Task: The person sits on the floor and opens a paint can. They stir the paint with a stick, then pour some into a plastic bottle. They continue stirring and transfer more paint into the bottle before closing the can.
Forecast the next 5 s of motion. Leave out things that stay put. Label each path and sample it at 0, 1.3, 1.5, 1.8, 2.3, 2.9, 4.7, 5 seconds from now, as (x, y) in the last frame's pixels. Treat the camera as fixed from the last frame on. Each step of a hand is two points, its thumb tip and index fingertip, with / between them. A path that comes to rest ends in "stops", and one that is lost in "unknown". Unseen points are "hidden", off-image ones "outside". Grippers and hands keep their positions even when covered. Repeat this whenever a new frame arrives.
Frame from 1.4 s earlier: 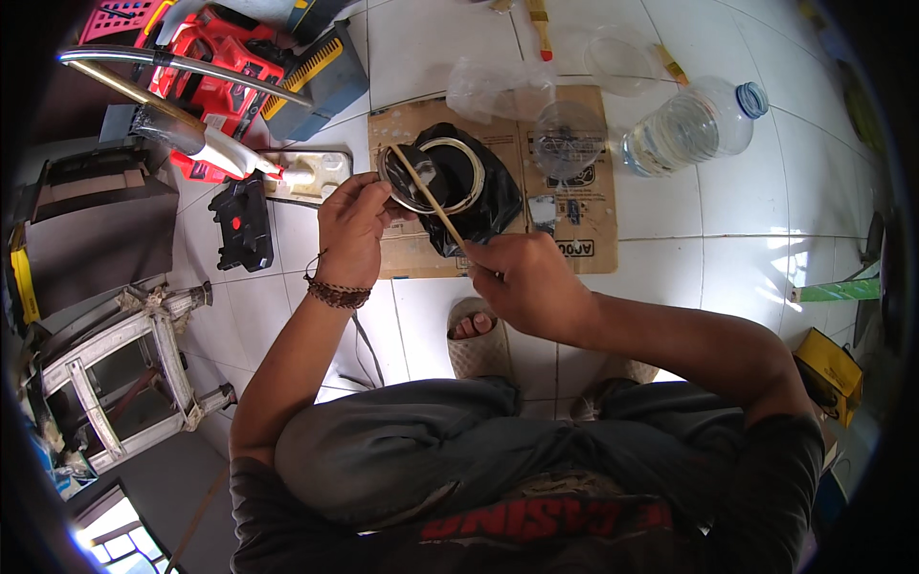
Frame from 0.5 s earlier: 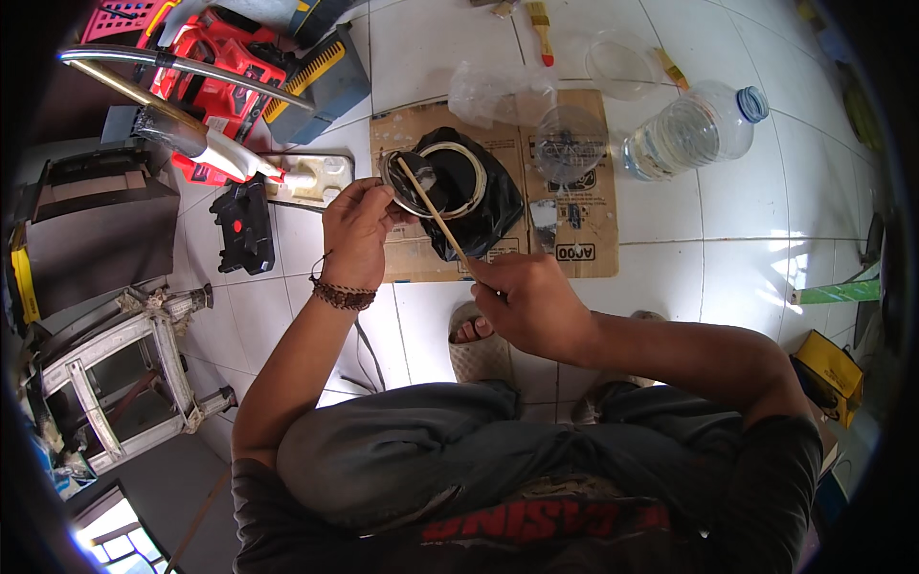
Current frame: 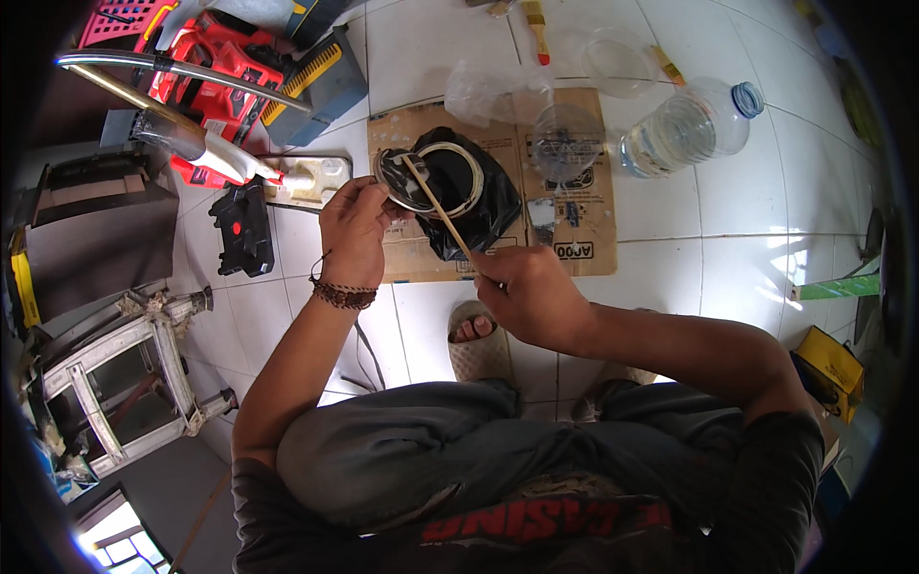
round metal paint can lid: (404, 179) (396, 171) (396, 174) (401, 176) (410, 181) (425, 191) (357, 174) (343, 165)
wooden stirring stick: (439, 210) (448, 213) (465, 209) (462, 205) (458, 205) (465, 201) (494, 220) (480, 193)
left hand: (379, 183)/(386, 179) (374, 176)/(378, 174) (371, 178)/(375, 176) (373, 178)/(376, 177) (381, 183)/(383, 180) (389, 194)/(397, 189) (328, 180)/(336, 176) (316, 169)/(325, 166)
right hand: (487, 282)/(485, 275) (510, 282)/(494, 252) (520, 273)/(507, 244) (517, 275)/(509, 249) (513, 278)/(506, 250) (513, 265)/(504, 238) (531, 263)/(514, 256) (537, 242)/(523, 219)

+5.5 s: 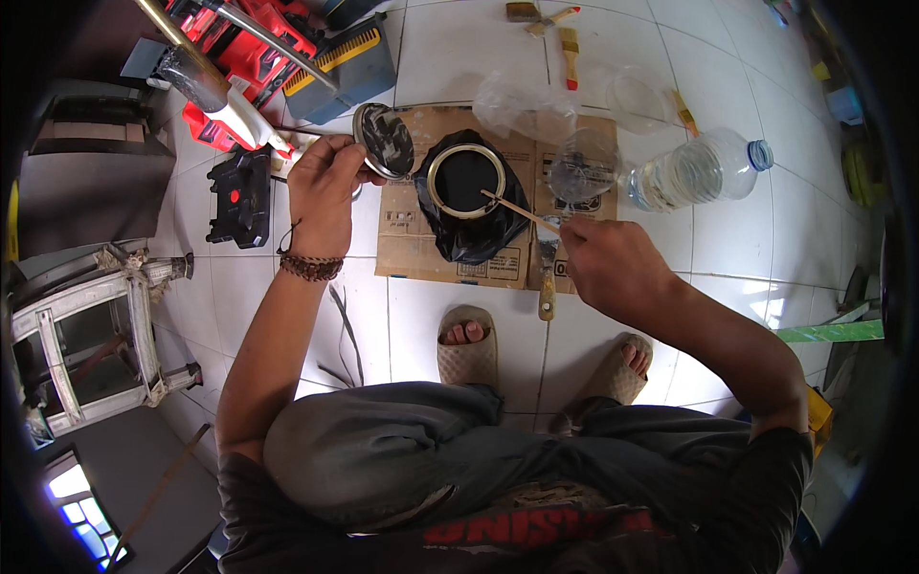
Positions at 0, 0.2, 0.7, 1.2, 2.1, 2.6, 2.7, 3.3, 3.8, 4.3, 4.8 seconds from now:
round metal paint can lid: (383, 141) (382, 142) (393, 138) (368, 187) (380, 240) (365, 234) stops
wooden stirring stick: (523, 212) (532, 211) (540, 193) (532, 183) (533, 171) (508, 167) (489, 169) (490, 178) (465, 172) (482, 150) (479, 186)
left hand: (357, 143)/(368, 141) (360, 142)/(368, 141) (345, 150)/(359, 141) (333, 206)/(346, 202) (367, 267)/(393, 251) (444, 224)/(428, 208) (456, 227)/(432, 200) (498, 226)/(442, 171) (512, 225)/(445, 167) (517, 219)/(447, 163) (497, 224)/(456, 150)
right hand: (578, 262)/(573, 244) (589, 250)/(583, 232) (598, 225)/(588, 208) (595, 219)/(581, 211) (601, 201)/(581, 185) (550, 164)/(548, 153) (513, 161)/(516, 147) (482, 174)/(487, 167) (464, 172)/(464, 166) (474, 161)/(476, 155) (478, 177)/(479, 174)

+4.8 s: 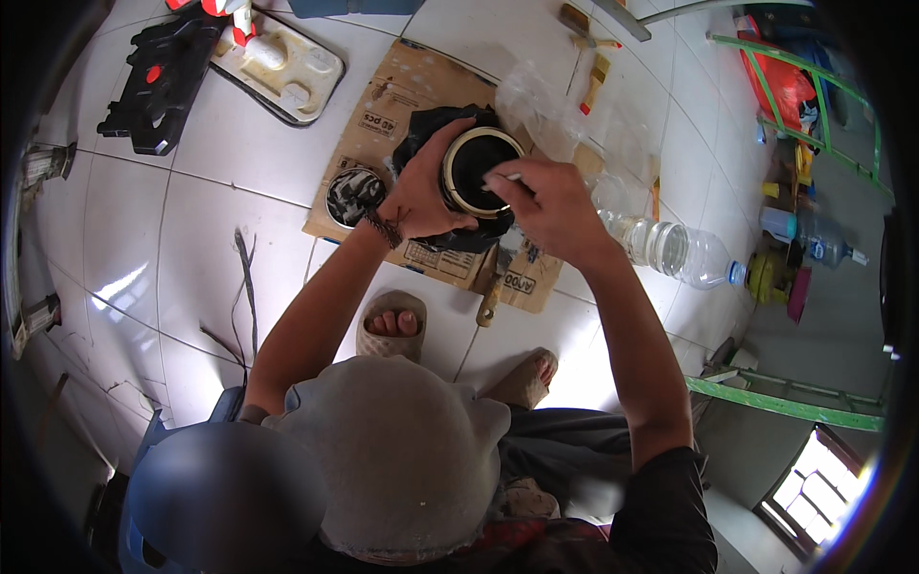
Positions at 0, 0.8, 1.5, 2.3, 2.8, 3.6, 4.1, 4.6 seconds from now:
wooden stirring stick: (497, 182) (486, 175) (506, 192) (494, 165) (531, 158) (526, 175) (496, 166) (536, 161)
right hand: (503, 175)/(501, 169) (490, 177)/(489, 173) (504, 184)/(504, 180) (496, 168)/(496, 162) (518, 159)/(520, 155) (514, 172)/(517, 164) (501, 167)/(500, 161) (522, 161)/(525, 156)

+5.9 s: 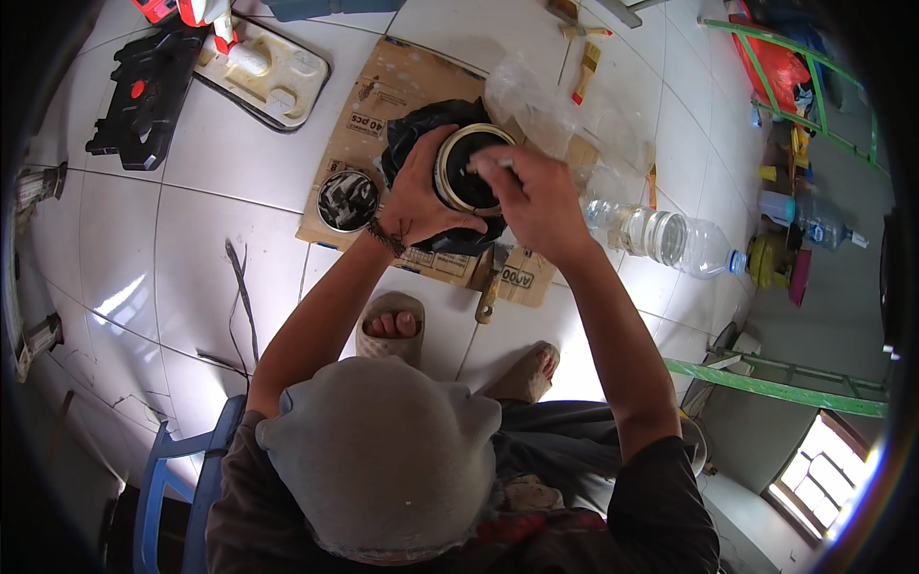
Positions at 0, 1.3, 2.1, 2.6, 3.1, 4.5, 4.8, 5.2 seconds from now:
wooden stirring stick: (487, 164) (501, 183) (482, 167) (508, 140) (508, 173) (648, 198) (650, 203) (643, 205)
right hand: (491, 166)/(490, 162) (492, 173)/(493, 168) (486, 169)/(486, 166) (495, 148)/(496, 145) (500, 167)/(501, 161) (711, 220)/(700, 199) (713, 222)/(704, 201) (705, 217)/(694, 201)

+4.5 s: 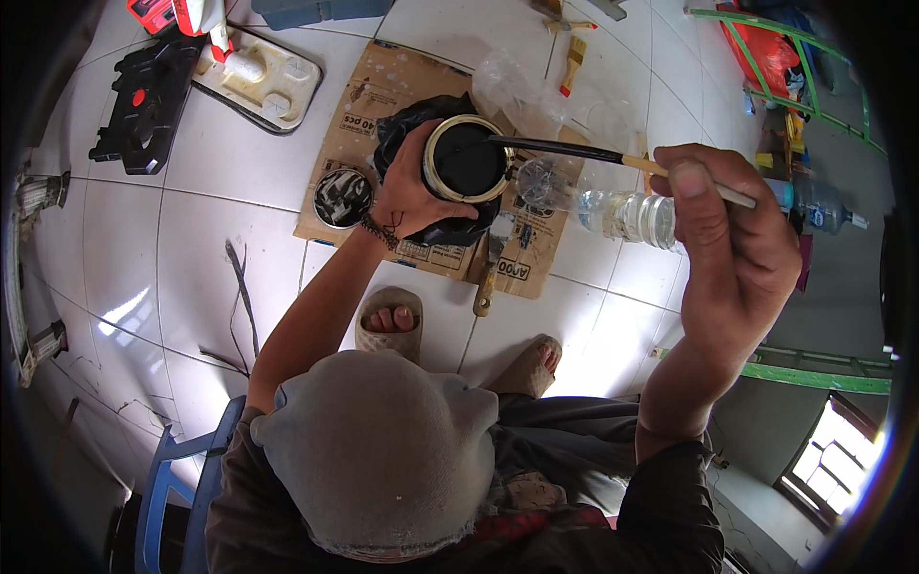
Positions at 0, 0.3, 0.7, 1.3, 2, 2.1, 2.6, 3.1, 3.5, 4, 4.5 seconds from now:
wooden stirring stick: (617, 158) (620, 161) (614, 165) (599, 161) (508, 139) (497, 161) (475, 151) (504, 136) (535, 145) (577, 145) (626, 153)
can of black paint: hidden (466, 159) (467, 159) (468, 158) (469, 161) (467, 161) (462, 160) (465, 158) (491, 157) (503, 144) (517, 146)
right hand: (683, 171)/(673, 155) (685, 172)/(676, 157) (677, 169)/(667, 158) (654, 161)/(646, 152) (494, 140)/(495, 133) (489, 156)/(490, 151) (478, 152)/(477, 152) (491, 142)/(492, 140) (547, 134)/(539, 134) (601, 134)/(586, 131) (660, 143)/(639, 150)

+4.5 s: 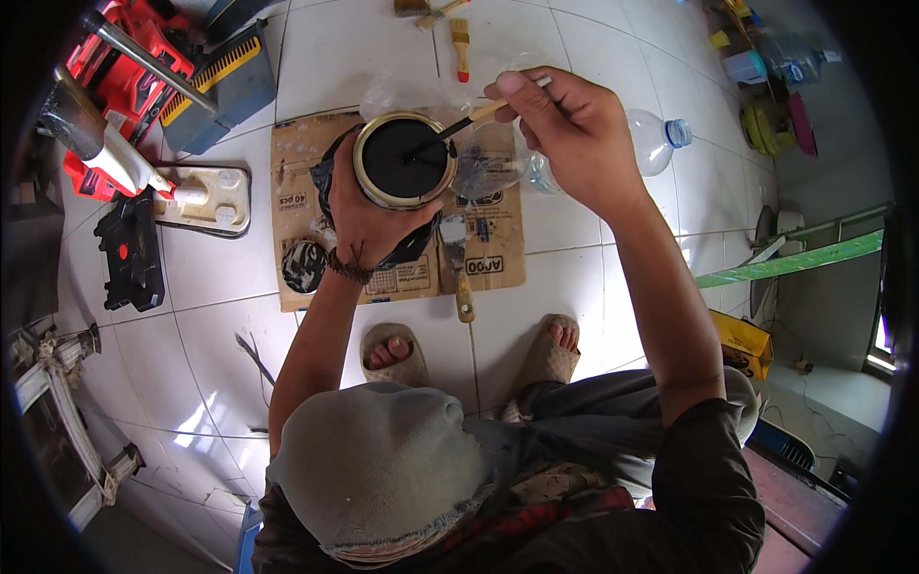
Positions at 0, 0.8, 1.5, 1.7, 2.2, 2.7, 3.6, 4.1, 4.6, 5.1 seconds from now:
wooden stirring stick: (475, 116) (522, 124) (555, 113) (547, 122) (510, 110) (539, 125) (508, 129) (520, 120) (529, 119) (534, 121)
right hand: (497, 85)/(497, 103) (583, 85)/(556, 105) (632, 81)/(599, 96) (625, 89)/(593, 103) (565, 76)/(551, 80) (609, 93)/(580, 109) (581, 95)/(552, 111) (604, 85)/(567, 98) (610, 89)/(576, 100) (605, 90)/(577, 102)

